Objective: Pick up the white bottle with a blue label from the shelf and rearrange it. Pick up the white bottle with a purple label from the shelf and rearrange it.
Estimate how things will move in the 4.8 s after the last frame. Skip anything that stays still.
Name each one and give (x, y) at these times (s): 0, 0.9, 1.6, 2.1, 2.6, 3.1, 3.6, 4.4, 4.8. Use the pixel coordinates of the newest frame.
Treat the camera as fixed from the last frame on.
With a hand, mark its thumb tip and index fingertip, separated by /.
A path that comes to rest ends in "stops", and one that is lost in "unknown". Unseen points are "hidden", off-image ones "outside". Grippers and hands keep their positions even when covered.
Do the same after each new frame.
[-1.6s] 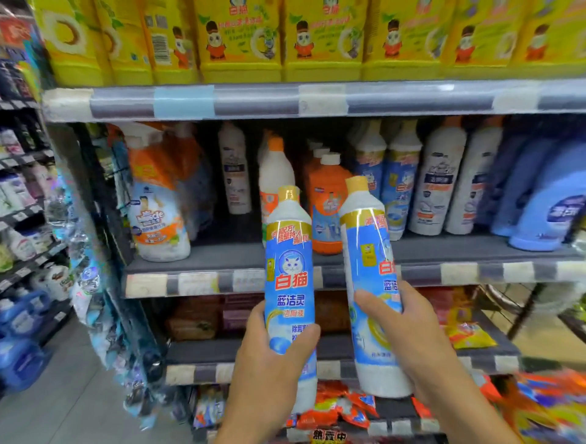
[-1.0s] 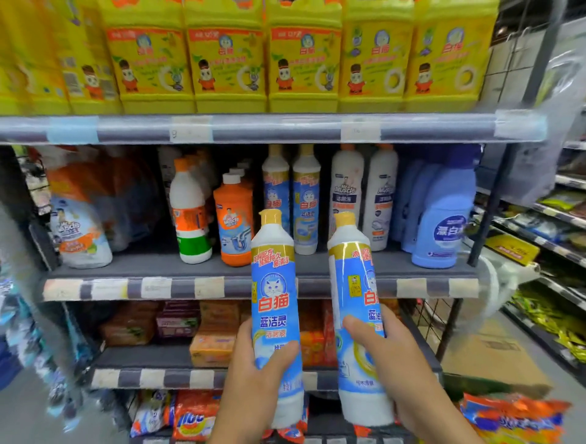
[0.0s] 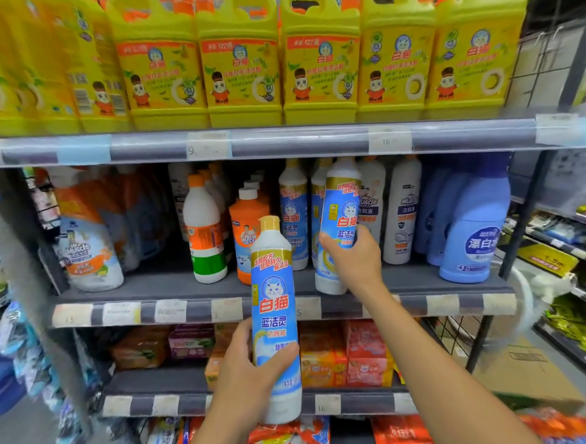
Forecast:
white bottle with blue label and yellow cap: (275, 319) (293, 228) (298, 221) (294, 222) stops
white bottle with blue label and yellow cap: (338, 224) (330, 222) (331, 223) (331, 222) (324, 221) stops
white Mr Muscle bottle with purple label: (371, 197) (371, 197) (371, 197) (371, 197) (371, 197) (371, 197) (371, 197) (367, 206) (364, 208)
white Mr Muscle bottle with purple label: (402, 210) (402, 210) (402, 210) (402, 210) (402, 210) (402, 210) (402, 210) (399, 211) (414, 222)
left hand: (299, 352)/(277, 318) (311, 260)/(292, 237) (315, 253)/(292, 234) (313, 272)/(290, 254) (307, 270)/(287, 253) (309, 270)/(290, 257) (391, 271)/(375, 247) (377, 237)/(351, 218) (372, 242)/(346, 220)
right hand: (319, 233)/(336, 231) (317, 266)/(333, 246) (321, 268)/(337, 245) (320, 267)/(341, 246) (312, 269)/(332, 247) (322, 275)/(334, 250) (398, 250)/(414, 234) (381, 233)/(400, 223) (396, 240)/(417, 234)

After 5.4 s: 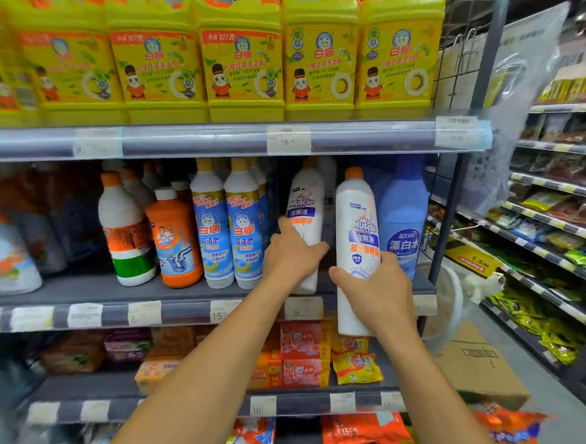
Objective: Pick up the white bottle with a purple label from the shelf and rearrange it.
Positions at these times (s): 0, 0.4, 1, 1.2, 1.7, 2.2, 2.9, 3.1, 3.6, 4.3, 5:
white Mr Muscle bottle with purple label: (304, 224) (224, 295) outside outside outside outside outside outside outside (68, 222) (88, 215)
white Mr Muscle bottle with purple label: (357, 250) (309, 297) (25, 303) outside outside (58, 217) (82, 205) (77, 204) outside hidden hidden
left hand: (323, 244)/(287, 221) (251, 329)/(210, 279) (37, 367)/outside outside outside outside outside outside outside (90, 245)/(68, 226) (111, 237)/(83, 220)
right hand: (333, 266)/(365, 257) (278, 321)/(323, 296) (37, 346)/(100, 295) outside/(26, 301) outside/(46, 258) (61, 236)/(102, 226) (90, 228)/(126, 210) (89, 229)/(125, 213) (81, 280)/(96, 272) (113, 319)/(138, 296) (118, 321)/(141, 297)

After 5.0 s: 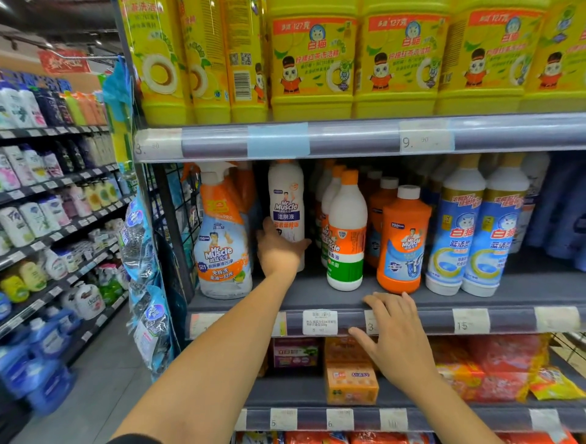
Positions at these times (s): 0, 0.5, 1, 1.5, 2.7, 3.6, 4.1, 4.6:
white Mr Muscle bottle with purple label: (529, 200) (529, 200) (529, 200) (529, 200) (523, 196) outside outside outside
white Mr Muscle bottle with purple label: hidden hidden hidden hidden hidden (518, 184) (517, 192) (516, 200)
left hand: (311, 239)/(274, 220) (314, 259)/(279, 252) (361, 344)/(346, 311) outside/(555, 337) (553, 272)/(519, 251) (520, 212)/(495, 210) unknown
right hand: (351, 329)/(365, 303) (349, 327)/(364, 300) (374, 329)/(373, 289) outside (489, 221)/(526, 214) outside outside outside

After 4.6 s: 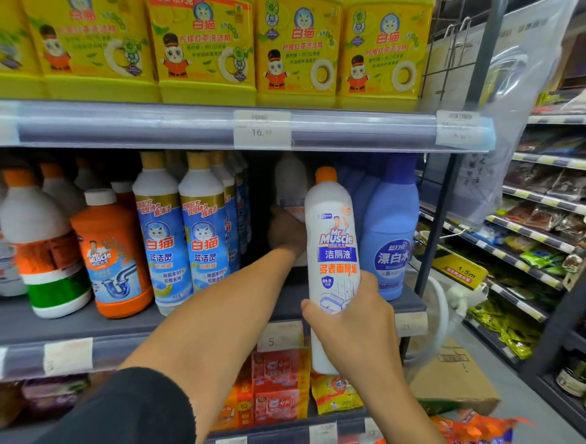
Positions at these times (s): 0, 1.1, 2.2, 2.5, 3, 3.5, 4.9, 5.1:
white Mr Muscle bottle with purple label: (332, 268) (307, 415) outside outside outside outside hidden hidden
white Mr Muscle bottle with purple label: (291, 206) outside outside outside outside outside outside outside
left hand: (287, 213)/(281, 211) outside/(130, 427) outside outside outside outside outside outside
right hand: (303, 301)/(342, 281) outside/(324, 433) outside outside outside outside (43, 368)/(67, 328) (42, 369)/(64, 328)

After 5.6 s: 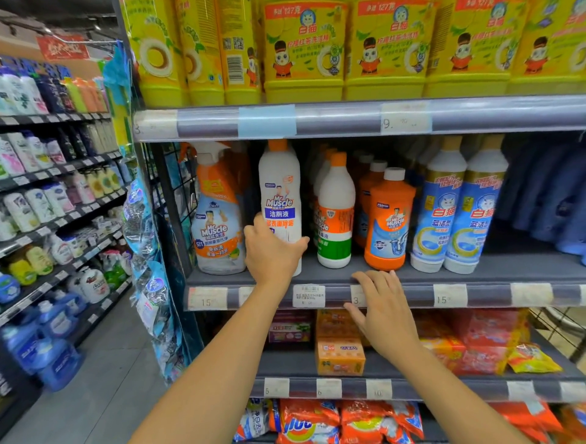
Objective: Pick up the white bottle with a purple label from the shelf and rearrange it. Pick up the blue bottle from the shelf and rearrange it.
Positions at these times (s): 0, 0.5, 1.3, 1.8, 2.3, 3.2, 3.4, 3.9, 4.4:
white Mr Muscle bottle with purple label: (280, 209) (280, 208) (280, 208) (280, 209) (279, 209) (299, 223) (299, 223) (299, 223) hidden
left hand: (309, 237)/(268, 221) (311, 246)/(270, 232) (289, 268)/(271, 243) (288, 267)/(270, 243) (289, 268)/(272, 247) (562, 370)/(526, 329) outside outside outside
right hand: (347, 303)/(356, 276) (344, 300)/(355, 274) (312, 249)/(347, 227) (314, 258)/(343, 238) (324, 268)/(348, 249) outside outside outside outside

